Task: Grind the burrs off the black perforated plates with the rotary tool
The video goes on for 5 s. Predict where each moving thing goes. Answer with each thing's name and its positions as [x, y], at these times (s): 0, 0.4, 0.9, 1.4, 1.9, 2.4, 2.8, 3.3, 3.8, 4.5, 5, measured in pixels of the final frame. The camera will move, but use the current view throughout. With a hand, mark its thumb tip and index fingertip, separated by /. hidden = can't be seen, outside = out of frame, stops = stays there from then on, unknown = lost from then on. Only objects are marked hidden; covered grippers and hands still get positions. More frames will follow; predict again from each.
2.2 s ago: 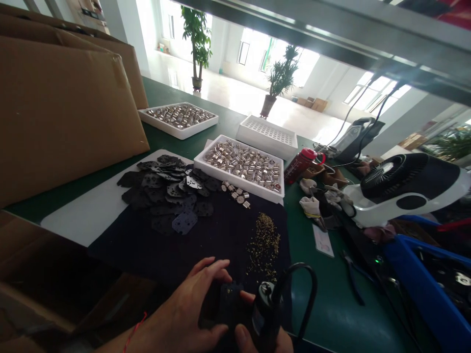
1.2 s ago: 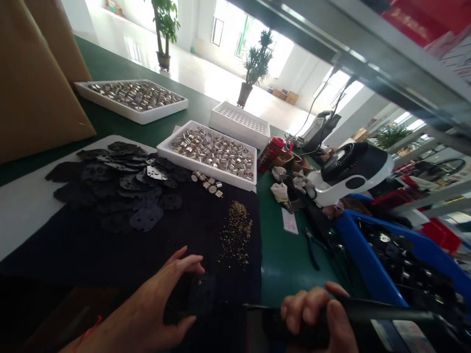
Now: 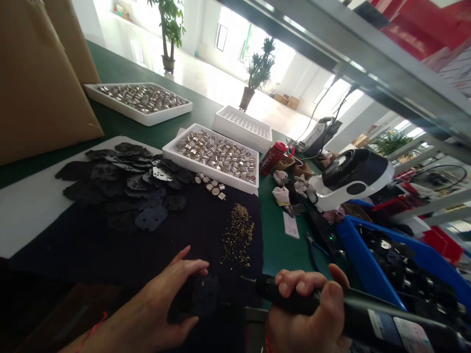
black handheld rotary tool: [344, 310] [307, 298] [301, 295] [302, 296] [308, 308] [304, 306] [303, 305] [286, 291] [273, 297] [265, 300] [264, 300]
left hand: [180, 306]/[206, 266] [183, 314]/[206, 273] [184, 315]/[209, 283] [180, 317]/[209, 289] [185, 317]/[210, 280] [185, 318]/[207, 295] [185, 318]/[212, 279] [187, 318]/[210, 274] stops
right hand: [330, 279]/[331, 268] [303, 273]/[297, 261] [294, 271]/[291, 259] [293, 270]/[290, 258] [305, 279]/[298, 266] [301, 282]/[294, 266] [298, 278]/[291, 265] [277, 267]/[274, 258] [259, 275]/[259, 271] [248, 270]/[251, 274] [245, 269]/[250, 274]

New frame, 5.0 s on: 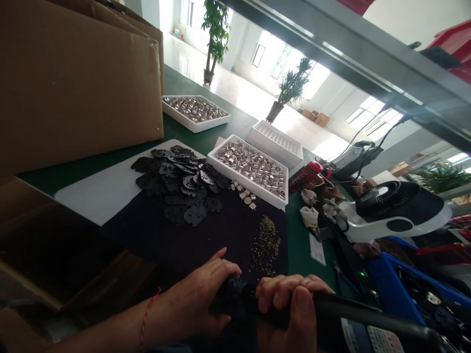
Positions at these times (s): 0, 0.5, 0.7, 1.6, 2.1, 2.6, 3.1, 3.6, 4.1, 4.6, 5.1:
black handheld rotary tool: [320, 315] [306, 310] [311, 308] [335, 313] [341, 311] [344, 307] [346, 314] [347, 318] [357, 323] stops
left hand: [218, 317]/[241, 279] [221, 315]/[241, 279] [221, 315]/[241, 279] [221, 315]/[241, 279] [219, 317]/[243, 282] [219, 314]/[241, 280] [217, 314]/[239, 291] [219, 315]/[239, 286] [217, 317]/[236, 292] [217, 316]/[237, 293] [218, 317]/[237, 288]
right hand: [300, 281]/[302, 287] [280, 275]/[283, 288] [290, 275]/[293, 282] [313, 280]/[316, 277] [320, 277]/[320, 275] [327, 275]/[323, 274] [330, 283]/[325, 281] [330, 289]/[327, 286] [336, 292]/[335, 288] stops

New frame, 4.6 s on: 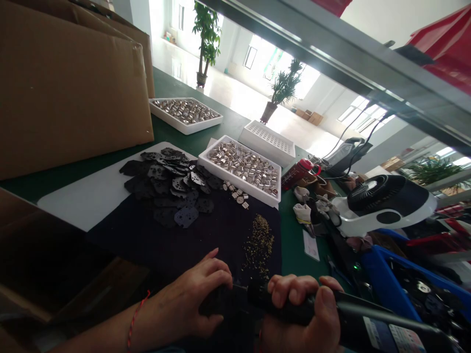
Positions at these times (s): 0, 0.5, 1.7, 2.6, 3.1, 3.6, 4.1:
black handheld rotary tool: [341, 314] [341, 315] [298, 285] [350, 313] [356, 319] [323, 311] [310, 302]
left hand: [210, 318]/[229, 293] [211, 319]/[229, 288] [214, 316]/[232, 278] [203, 311]/[226, 277] [208, 309]/[231, 277] [213, 315]/[232, 279] [215, 316]/[233, 280]
right hand: [322, 285]/[322, 281] [321, 285]/[321, 282] [267, 254]/[275, 261] [335, 281]/[334, 282] [338, 286]/[340, 286] [307, 281]/[310, 278] [295, 271]/[297, 270]

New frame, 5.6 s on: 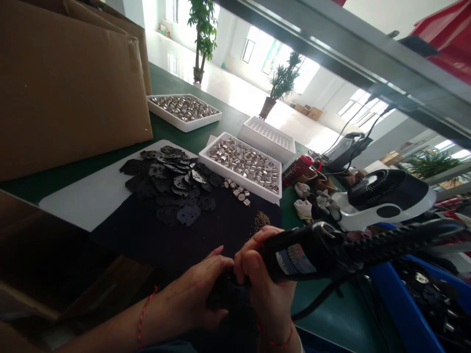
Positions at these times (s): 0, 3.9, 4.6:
black handheld rotary tool: [280, 259] [345, 300] [343, 306]
left hand: [220, 311]/[238, 274] [252, 209]/[252, 212] [219, 284]/[233, 264]
right hand: [255, 259]/[258, 238] [379, 322]/[327, 281] [392, 322]/[333, 286]

